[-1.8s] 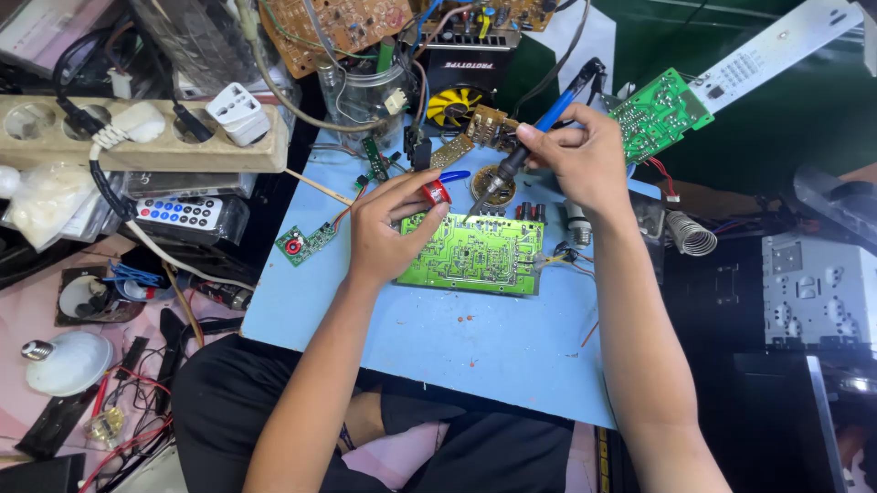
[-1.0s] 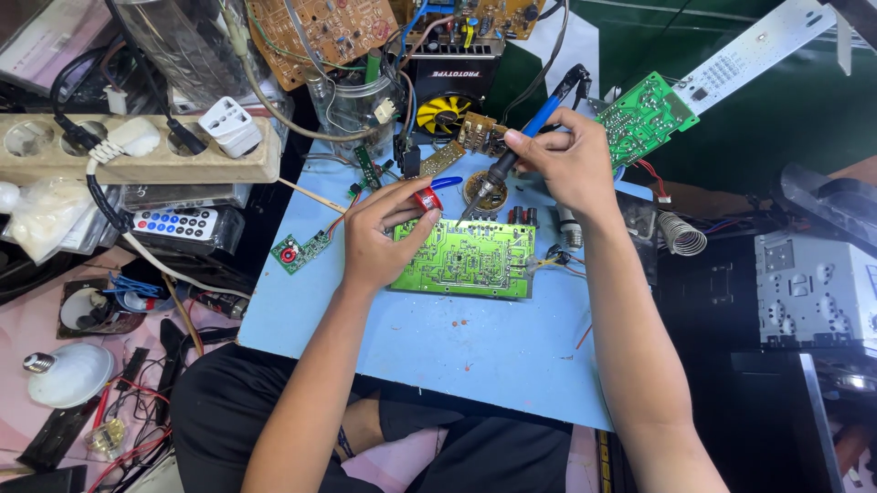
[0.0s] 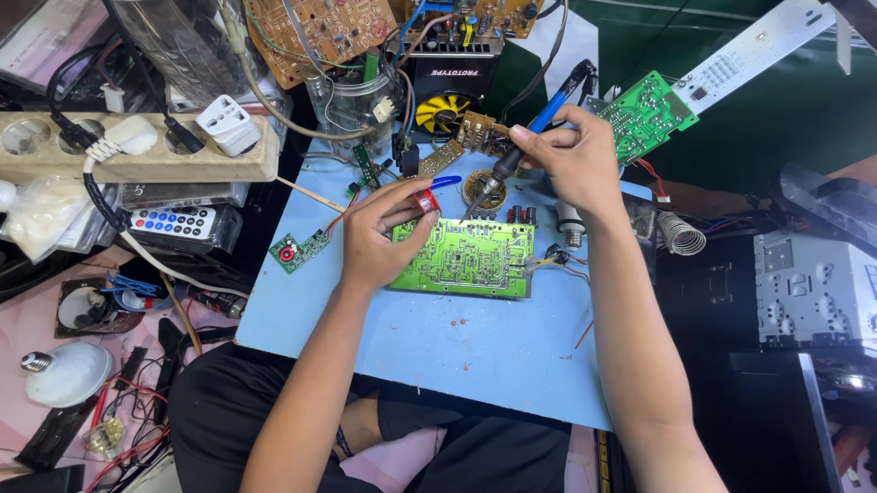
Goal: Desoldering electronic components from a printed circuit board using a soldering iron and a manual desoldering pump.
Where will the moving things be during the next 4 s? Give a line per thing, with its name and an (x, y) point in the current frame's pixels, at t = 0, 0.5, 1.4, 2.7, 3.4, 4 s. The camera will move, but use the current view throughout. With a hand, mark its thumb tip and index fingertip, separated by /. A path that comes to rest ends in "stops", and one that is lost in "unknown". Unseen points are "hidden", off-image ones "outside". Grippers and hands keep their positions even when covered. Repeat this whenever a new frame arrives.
red spool of solder wire: (425, 201) (420, 203) (415, 201) (407, 210) (411, 214) (415, 222)
left hand: (433, 217)/(430, 187) (430, 218)/(428, 187) (419, 205)/(422, 184) (402, 203)/(412, 192) (411, 219)/(417, 197) (417, 232)/(420, 211)

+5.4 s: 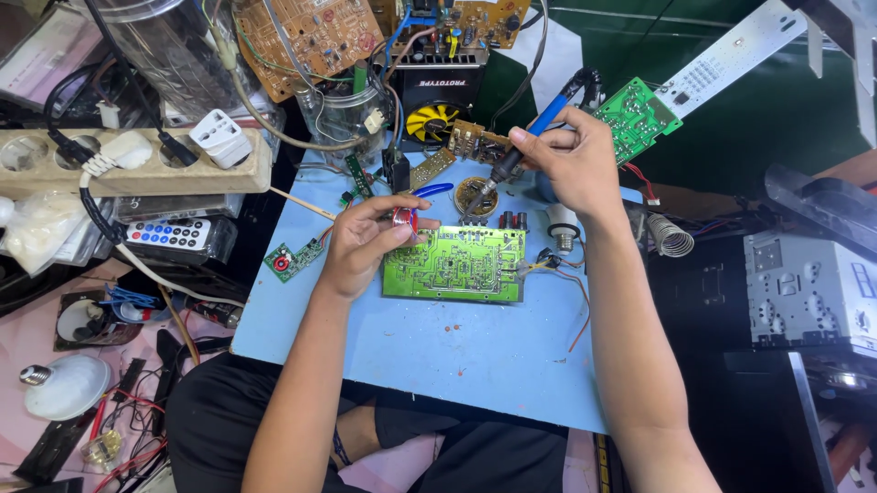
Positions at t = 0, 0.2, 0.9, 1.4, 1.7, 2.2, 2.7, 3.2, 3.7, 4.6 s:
blue-handled soldering iron: (529, 137) (528, 138) (535, 135) (575, 123) (574, 122) (571, 124) (595, 111) (595, 128) (595, 137) (587, 148)
red spool of solder wire: (404, 220) (401, 224) (410, 220) (413, 213) (413, 212) (418, 217) (487, 106) (555, 86) (522, 50) (526, 91)
left hand: (407, 234)/(417, 204) (409, 236)/(414, 211) (419, 236)/(415, 207) (408, 228)/(412, 201) (404, 223)/(407, 204) (424, 237)/(409, 201) (483, 108)/(479, 82) (564, 101)/(552, 54) (527, 75)/(526, 25) (548, 124)/(515, 73)
right hand: (512, 134)/(528, 132) (510, 135)/(527, 131) (515, 131)/(531, 125) (567, 106)/(578, 100) (564, 107)/(575, 100) (562, 107)/(572, 102) (590, 98)/(592, 96) (555, 121)/(558, 107) (548, 131)/(549, 140) (541, 150)/(543, 156)

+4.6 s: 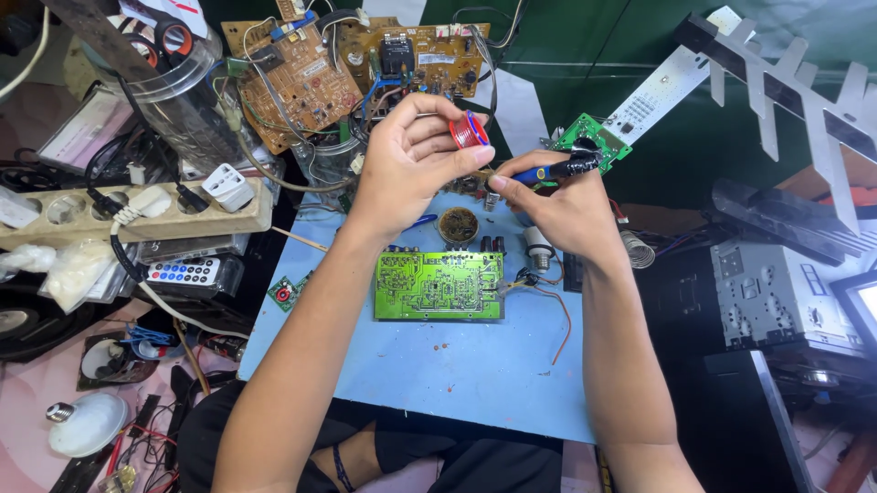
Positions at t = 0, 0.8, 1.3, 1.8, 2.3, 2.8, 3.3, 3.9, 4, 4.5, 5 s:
blue-handled soldering iron: (532, 175) (547, 152) (502, 167) (493, 175) (495, 176) (492, 178) (490, 180) (484, 185) stops
red spool of solder wire: (469, 133) (424, 219) (398, 225) (393, 226) (393, 236) stops
left hand: (488, 158)/(459, 119) (441, 232)/(421, 203) (410, 238)/(398, 211) (409, 238)/(393, 211) (409, 243)/(393, 221) (408, 244)/(404, 220) (414, 248)/(402, 220) (412, 241)/(402, 218) stops
right hand: (493, 179)/(496, 184) (539, 148)/(546, 139) (492, 178)/(500, 151) (481, 193)/(484, 170) (492, 196)/(496, 178) (489, 195)/(493, 177) (480, 198)/(485, 180) (473, 202)/(480, 187) (473, 199)/(483, 185) (463, 197)/(476, 186) (466, 194)/(476, 185)

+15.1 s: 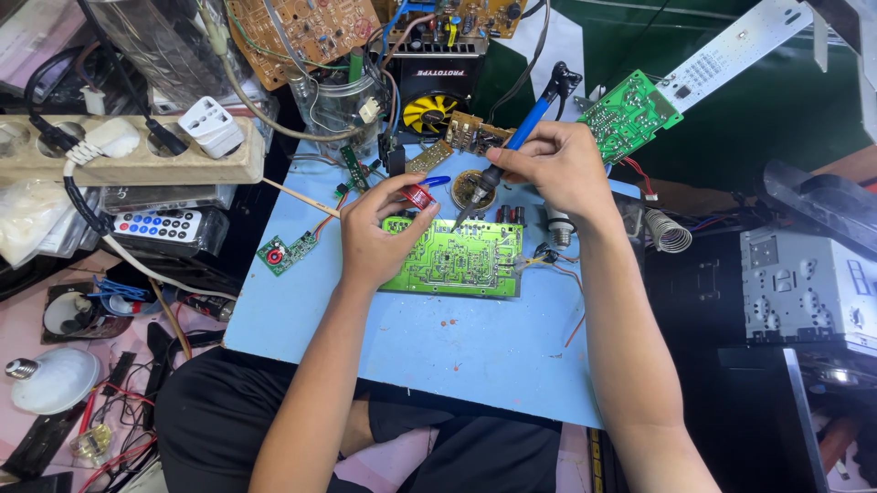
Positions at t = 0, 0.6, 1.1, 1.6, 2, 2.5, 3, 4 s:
blue-handled soldering iron: (511, 145) (512, 145) (514, 144) (530, 141) (531, 144) (524, 148) stops
red spool of solder wire: (418, 197) (419, 198) (416, 198) (417, 200) (429, 199) (436, 205) stops
left hand: (434, 206)/(421, 181) (434, 207)/(420, 182) (434, 206)/(420, 184) (432, 209)/(428, 186) (438, 213)/(430, 180) (445, 222)/(435, 189) (451, 223)/(439, 188) (451, 218)/(438, 187)
right hand: (495, 157)/(505, 152) (495, 158)/(506, 150) (496, 157)/(506, 150) (512, 152)/(521, 142) (513, 156)/(516, 143) (504, 159)/(511, 149) stops

